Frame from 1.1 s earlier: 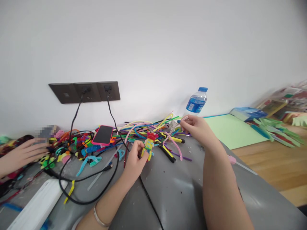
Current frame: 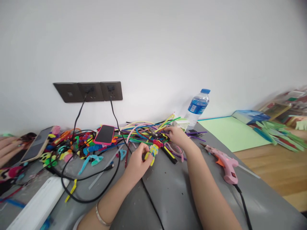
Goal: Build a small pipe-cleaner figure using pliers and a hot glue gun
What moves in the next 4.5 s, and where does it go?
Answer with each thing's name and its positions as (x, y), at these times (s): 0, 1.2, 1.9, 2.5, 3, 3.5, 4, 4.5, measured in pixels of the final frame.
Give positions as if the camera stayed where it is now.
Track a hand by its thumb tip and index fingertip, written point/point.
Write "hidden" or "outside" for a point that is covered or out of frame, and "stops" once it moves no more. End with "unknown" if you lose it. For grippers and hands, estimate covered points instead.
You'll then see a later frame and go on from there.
yellow, blue and red pipe-cleaner figure: (153, 150) (153, 152) (151, 146) (147, 143) (146, 143) (138, 136) stops
left hand: (150, 154)/(148, 154) (151, 156)/(148, 155) (150, 151)/(145, 151) (148, 148)/(142, 149) (148, 147)/(142, 149) (141, 140)/(141, 135) stops
right hand: (171, 132)/(162, 131) (164, 131)/(159, 132) (169, 130)/(161, 129) (157, 124)/(156, 121) (158, 124)/(157, 121) (153, 131)/(150, 124) (146, 135)/(144, 134) (146, 136)/(144, 136)

